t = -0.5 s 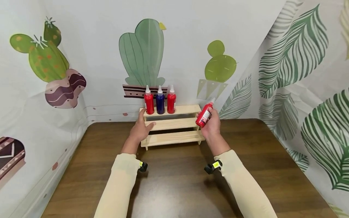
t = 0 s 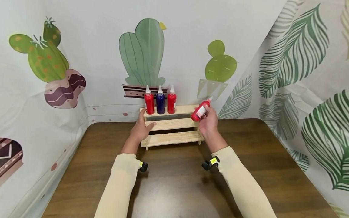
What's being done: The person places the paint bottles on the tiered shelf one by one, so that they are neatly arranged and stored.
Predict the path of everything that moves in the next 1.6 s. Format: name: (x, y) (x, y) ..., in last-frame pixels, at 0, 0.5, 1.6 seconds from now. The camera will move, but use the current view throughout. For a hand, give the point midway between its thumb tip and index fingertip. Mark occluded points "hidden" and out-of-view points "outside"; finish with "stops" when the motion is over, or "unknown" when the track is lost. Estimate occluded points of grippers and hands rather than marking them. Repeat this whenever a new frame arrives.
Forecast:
red paint bottle with white nozzle: (201, 110) (197, 106) (190, 104)
right hand: (207, 105) (203, 103) (190, 106)

